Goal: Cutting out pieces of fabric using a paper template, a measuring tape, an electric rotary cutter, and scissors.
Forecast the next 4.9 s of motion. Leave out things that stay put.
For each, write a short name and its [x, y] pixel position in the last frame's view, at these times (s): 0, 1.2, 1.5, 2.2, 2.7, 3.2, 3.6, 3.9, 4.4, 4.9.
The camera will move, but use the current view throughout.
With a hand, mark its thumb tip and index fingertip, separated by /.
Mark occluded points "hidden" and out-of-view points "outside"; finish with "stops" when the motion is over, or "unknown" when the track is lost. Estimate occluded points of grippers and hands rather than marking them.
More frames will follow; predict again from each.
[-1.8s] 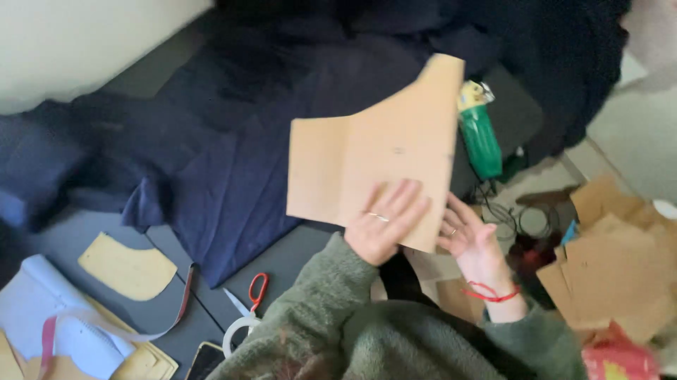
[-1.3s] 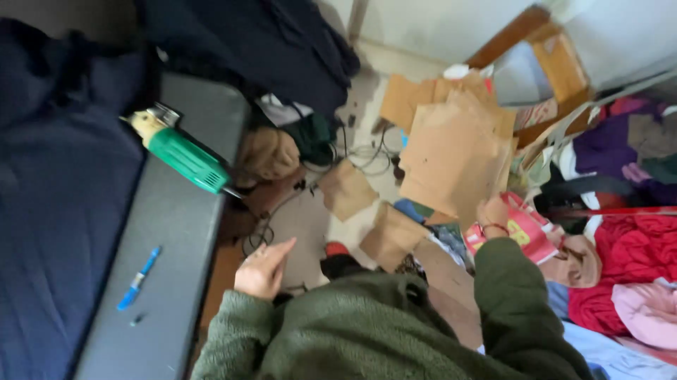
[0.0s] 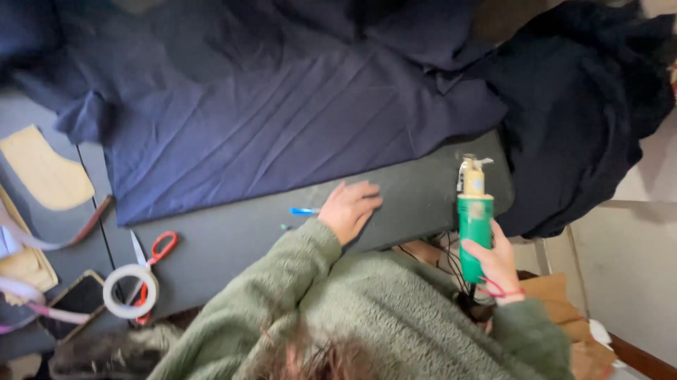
green electric rotary cutter: [475, 220] [382, 154] [369, 136] [360, 105] [391, 88] [402, 47] [373, 46] [354, 50] [339, 49] [318, 46]
navy fabric: [296, 121] [296, 121] [296, 121] [296, 121] [234, 130] [219, 130] stops
left hand: [371, 210]/[381, 199] [390, 166]/[392, 151] [391, 164]/[392, 150] [392, 160]/[394, 148] [386, 114]/[383, 111] [374, 107]/[374, 96] [375, 105]/[375, 95] [377, 106]/[376, 93] stops
right hand: [457, 247]/[473, 214] [403, 174]/[422, 168] [393, 158]/[413, 153] [385, 121]/[405, 117] [426, 105]/[435, 97] [461, 68]/[452, 51] [434, 64]/[421, 48] [415, 64]/[403, 50] [396, 68]/[389, 51] [375, 65]/[371, 48]

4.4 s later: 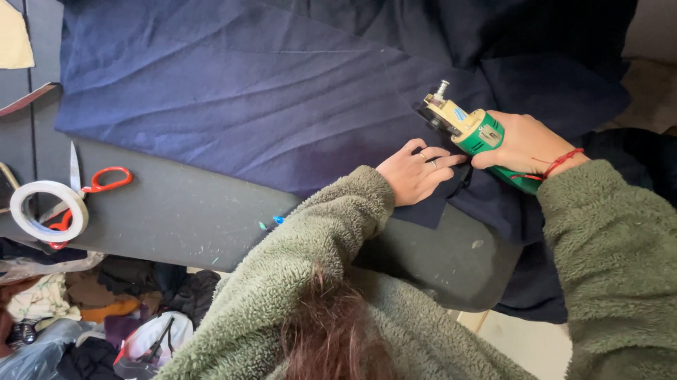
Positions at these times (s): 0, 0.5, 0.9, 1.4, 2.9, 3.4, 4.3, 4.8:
green electric rotary cutter: [474, 131] [465, 116] [453, 104] [449, 87] [521, 302] [568, 133] [486, 85] [483, 81]
left hand: [434, 178]/[446, 170] [439, 179]/[449, 167] [442, 177]/[455, 165] [446, 172]/[457, 163] [406, 139]/[418, 126] [375, 235]/[410, 234] [398, 148]/[400, 144] [398, 147]/[400, 142]
right hand: [481, 165]/[481, 138] [470, 152]/[473, 126] [451, 134]/[458, 116] [438, 109]/[450, 100] [506, 318]/[501, 291] [558, 162]/[542, 95] [514, 120]/[503, 85] [515, 112]/[496, 75]

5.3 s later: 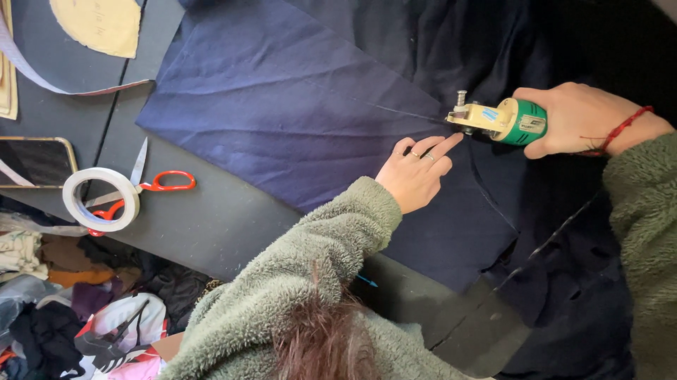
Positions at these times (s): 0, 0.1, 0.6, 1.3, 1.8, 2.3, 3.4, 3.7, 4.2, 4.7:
green electric rotary cutter: [510, 120] [502, 120] [492, 110] [504, 124] [513, 136] [484, 165] [448, 175] [455, 173] [467, 180] [466, 170]
navy fabric: [338, 148] [338, 148] [338, 148] [338, 148] [338, 148] [326, 143] [309, 143] [309, 142] [312, 148] [314, 143]
left hand: [435, 172]/[439, 167] [435, 171]/[439, 167] [440, 168]/[445, 163] [399, 129]/[403, 98] [402, 130]/[411, 97] [407, 119]/[400, 106] [404, 145]/[403, 137] [405, 139]/[403, 135] [398, 133]/[401, 130] [403, 141]/[405, 133]
right hand: [538, 154]/[525, 116] [530, 151]/[517, 115] [517, 146]/[500, 105] [531, 159]/[522, 123] [529, 175]/[523, 139] [474, 187]/[477, 157] [433, 189]/[441, 166] [441, 197]/[457, 172] [460, 209]/[467, 171] [455, 196]/[470, 170]

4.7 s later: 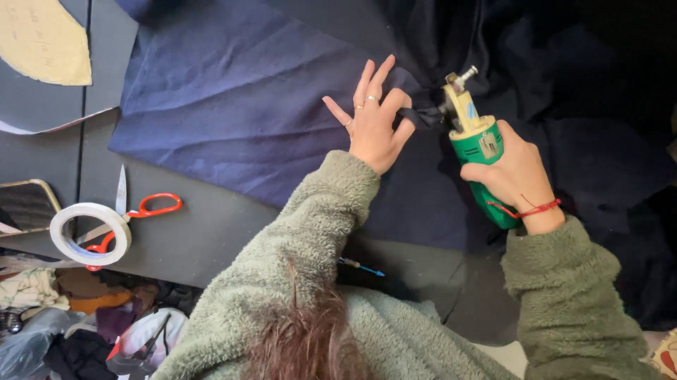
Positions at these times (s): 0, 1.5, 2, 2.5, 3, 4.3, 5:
green electric rotary cutter: [477, 146] [590, 253] [528, 173] [558, 83] [498, 74] [422, 71] [363, 61]
navy fabric: [307, 142] [299, 179] [299, 179] [318, 153] [321, 127] stops
left hand: [405, 124]/[405, 117] [467, 277]/[493, 268] [419, 164]/[421, 125] [422, 164]/[423, 128] [421, 157]/[422, 119] [423, 153]/[423, 116] [410, 153]/[413, 114]
right hand: [469, 175]/[483, 144] [564, 280]/[590, 235] [531, 204]/[535, 178] [574, 120]/[581, 97] [534, 105]/[513, 65] [453, 99]/[435, 64] [388, 91]/[379, 60]

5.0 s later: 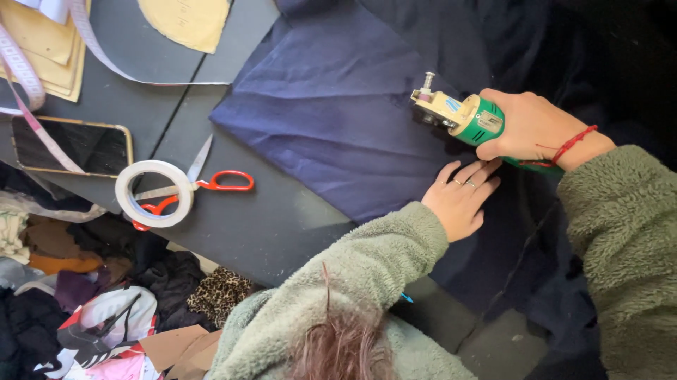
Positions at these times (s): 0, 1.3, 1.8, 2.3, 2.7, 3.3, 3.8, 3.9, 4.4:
green electric rotary cutter: [472, 118] [386, 54] [358, 27] [355, 14] [349, 2] [314, 321] [244, 256] [240, 251] [233, 230]
navy fabric: [386, 153] [386, 153] [386, 153] [386, 153] [386, 153] [386, 153] [421, 177] [421, 182] [417, 175]
pink and white measuring tape: [32, 84] [32, 84] [32, 84] [32, 84] [32, 84] outside outside stops
left hand: [479, 209]/[496, 178] [444, 163]/[454, 129] [445, 167]/[449, 119] [419, 164]/[430, 118] [422, 153]/[432, 111] [225, 96]/[228, 94] [278, 155]/[272, 146] [280, 155]/[274, 146] [275, 150]/[268, 151]
right hand: [489, 154]/[485, 121] [415, 101]/[415, 69] [393, 82]/[392, 52] [386, 75]/[389, 46] [363, 82]/[390, 3] [306, 285]/[325, 258] [237, 231]/[273, 224] [236, 224]/[273, 220] [232, 205]/[282, 210]

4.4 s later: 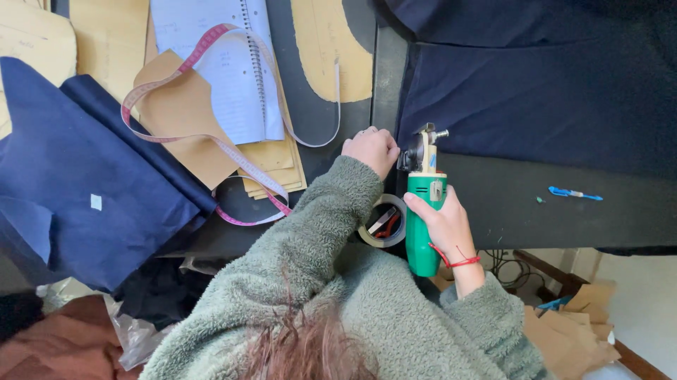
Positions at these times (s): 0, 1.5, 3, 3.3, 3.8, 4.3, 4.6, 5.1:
green electric rotary cutter: [424, 201] [422, 124] [670, 286] stops
navy fabric: [534, 106] [525, 109] [577, 146] [577, 146] [628, 149] [508, 159] [474, 172] [485, 161]
red-handled scissors: [385, 222] [385, 222] [385, 222] [390, 228] [405, 194] [350, 228] [417, 244] [608, 226]
white tape roll: [383, 221] [383, 221] [320, 194] [293, 145] [283, 138] hidden hidden hidden
left hand: [394, 149]/[388, 154] [376, 188]/[367, 189] [336, 205]/[314, 165] [342, 154]/[331, 106] [421, 116]/[403, 107] [275, 154]/[252, 141] [218, 186]/[186, 151] [486, 182]/[497, 175]
right hand: [396, 197]/[427, 192] [402, 133]/[418, 124] [477, 223]/[493, 202] [371, 252]/[399, 197] [366, 230]/[383, 202] [347, 253]/[350, 211] [420, 246]/[421, 239] [598, 249]/[609, 228]

